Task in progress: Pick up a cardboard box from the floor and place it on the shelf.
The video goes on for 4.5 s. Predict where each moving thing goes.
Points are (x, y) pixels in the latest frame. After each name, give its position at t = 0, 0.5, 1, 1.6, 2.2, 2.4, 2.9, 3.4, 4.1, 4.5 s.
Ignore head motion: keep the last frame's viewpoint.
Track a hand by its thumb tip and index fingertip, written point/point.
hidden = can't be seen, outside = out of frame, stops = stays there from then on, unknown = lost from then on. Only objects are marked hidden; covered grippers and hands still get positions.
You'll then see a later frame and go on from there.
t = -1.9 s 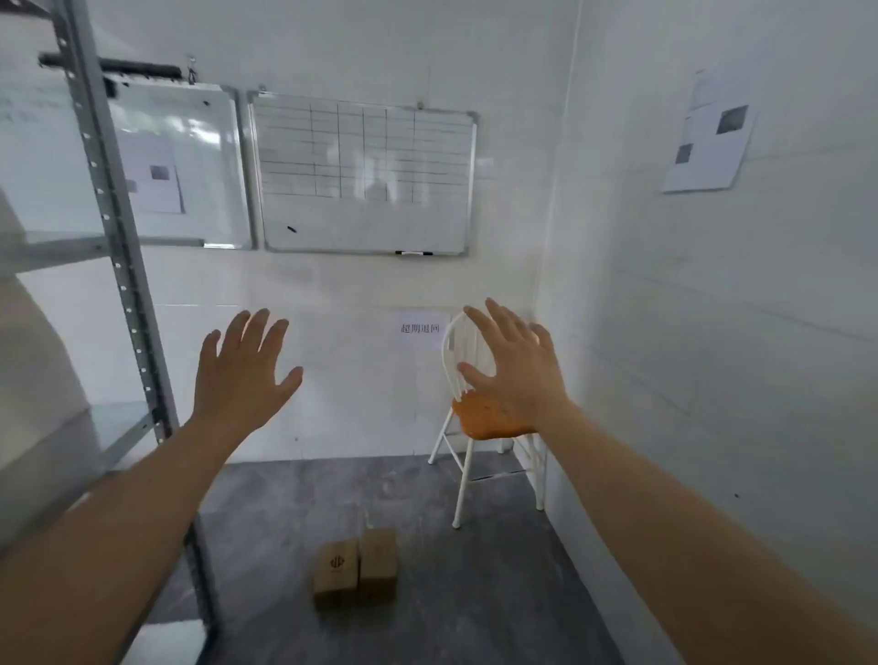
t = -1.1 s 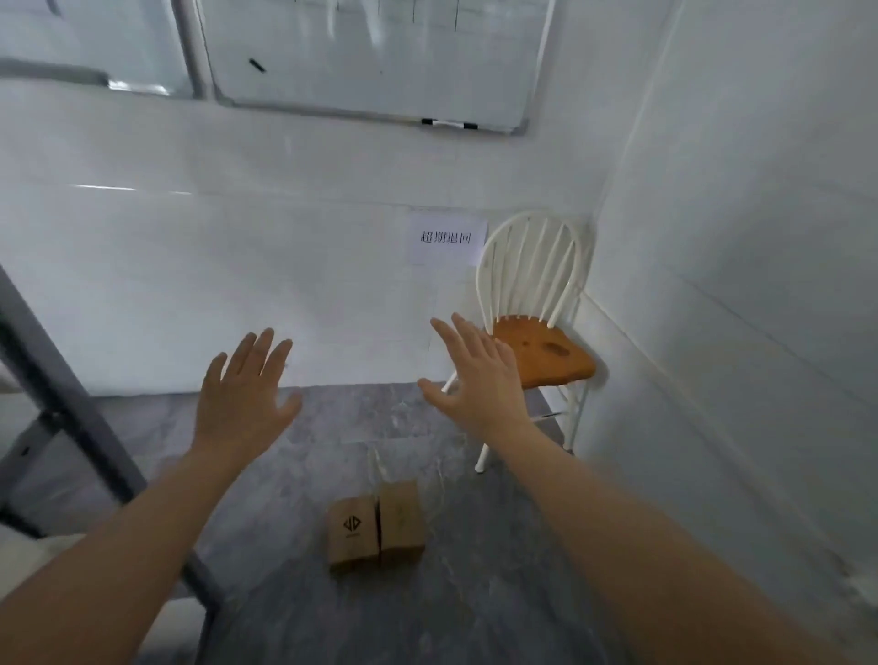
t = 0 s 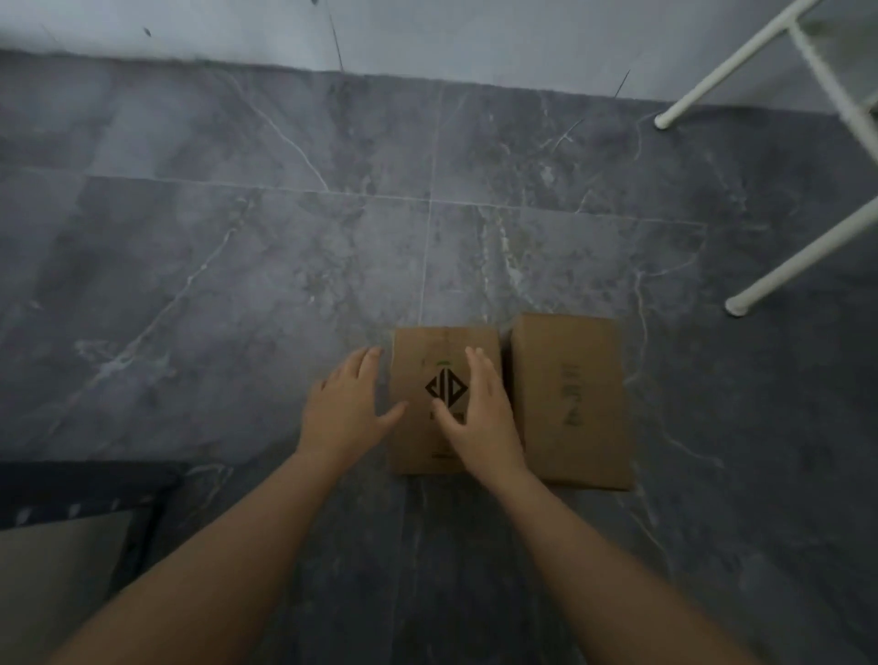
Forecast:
left hand: (408, 396)/(376, 337) (421, 374)/(413, 367) unknown
right hand: (434, 398)/(470, 346) (464, 394)/(487, 372) unknown

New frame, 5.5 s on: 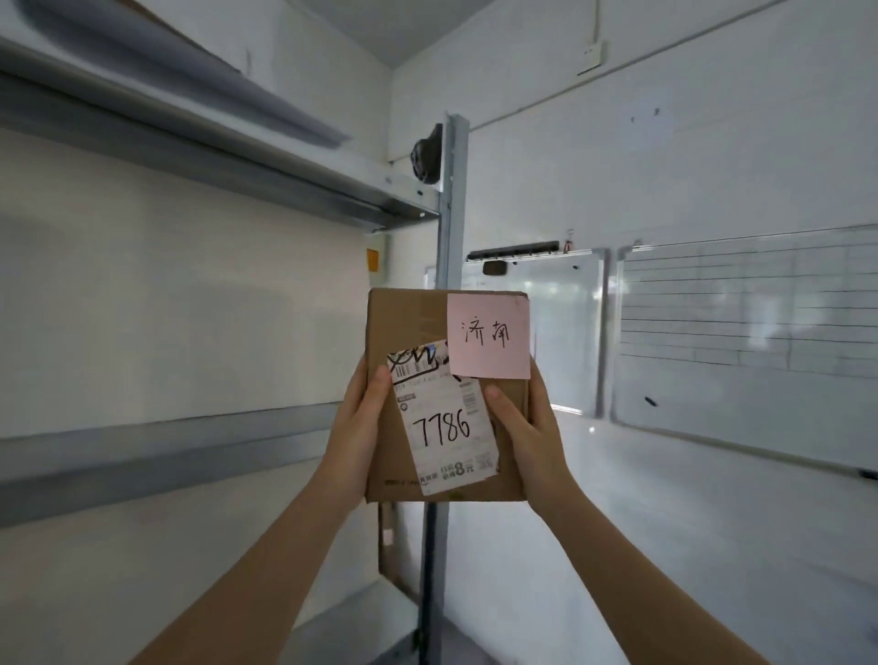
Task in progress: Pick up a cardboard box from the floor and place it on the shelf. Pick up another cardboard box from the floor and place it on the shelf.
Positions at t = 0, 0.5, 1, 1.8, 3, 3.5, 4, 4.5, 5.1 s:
cardboard box with black diamond logo: (447, 395) outside hidden hidden hidden hidden hidden hidden hidden
left hand: (386, 365)/(388, 349) outside unknown
right hand: (482, 387)/(508, 344) (28, 409)/(110, 329) unknown

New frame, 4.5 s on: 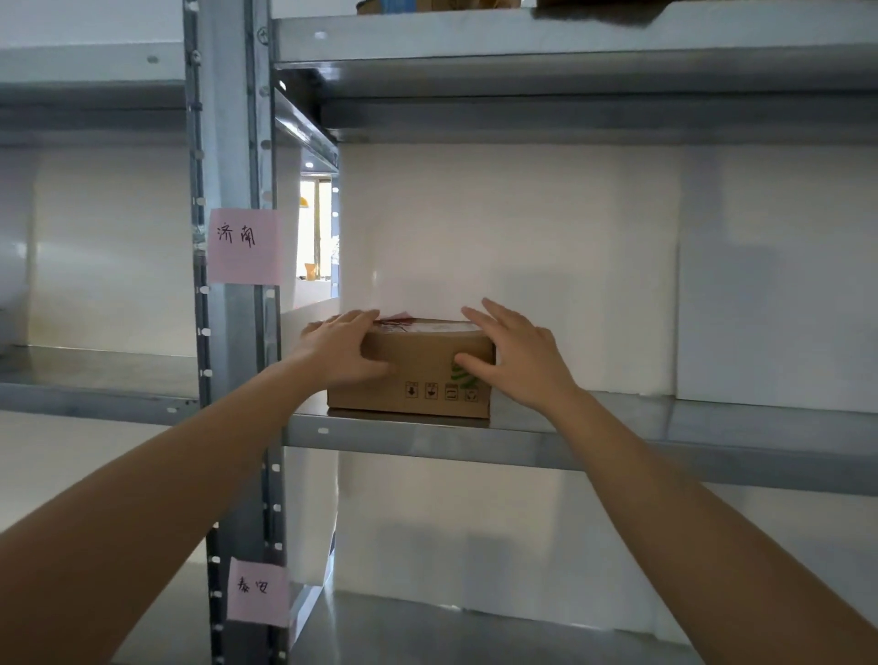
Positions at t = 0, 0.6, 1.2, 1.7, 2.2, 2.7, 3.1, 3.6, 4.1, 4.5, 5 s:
left hand: (395, 357)/(383, 306) (573, 342)/(557, 283) outside unknown
right hand: (457, 353)/(464, 305) (762, 385)/(789, 318) unknown

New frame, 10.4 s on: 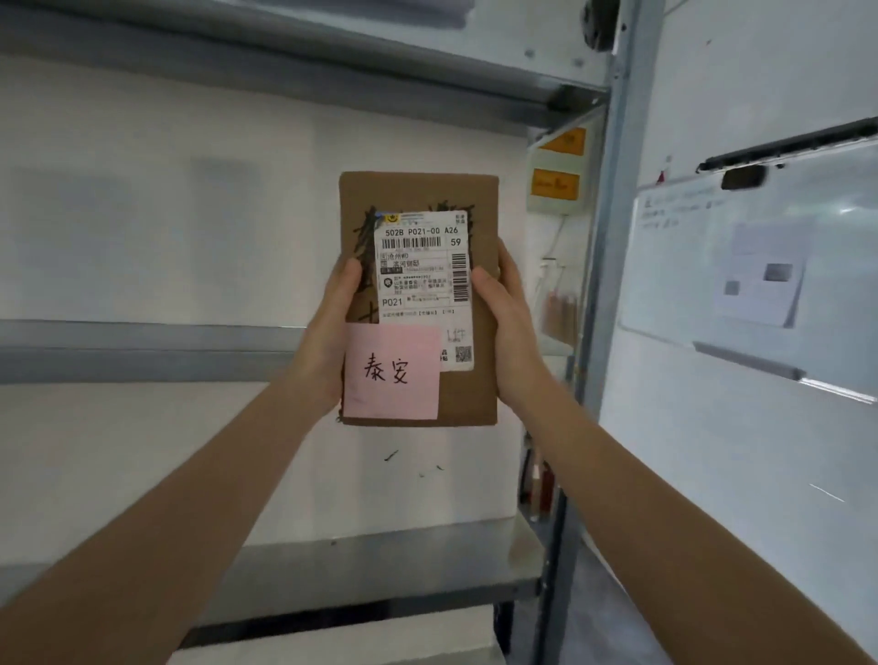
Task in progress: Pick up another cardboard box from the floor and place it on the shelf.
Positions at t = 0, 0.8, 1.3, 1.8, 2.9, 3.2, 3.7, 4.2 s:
cardboard box with green Chinese characters: (418, 299) hidden hidden hidden outside outside outside outside

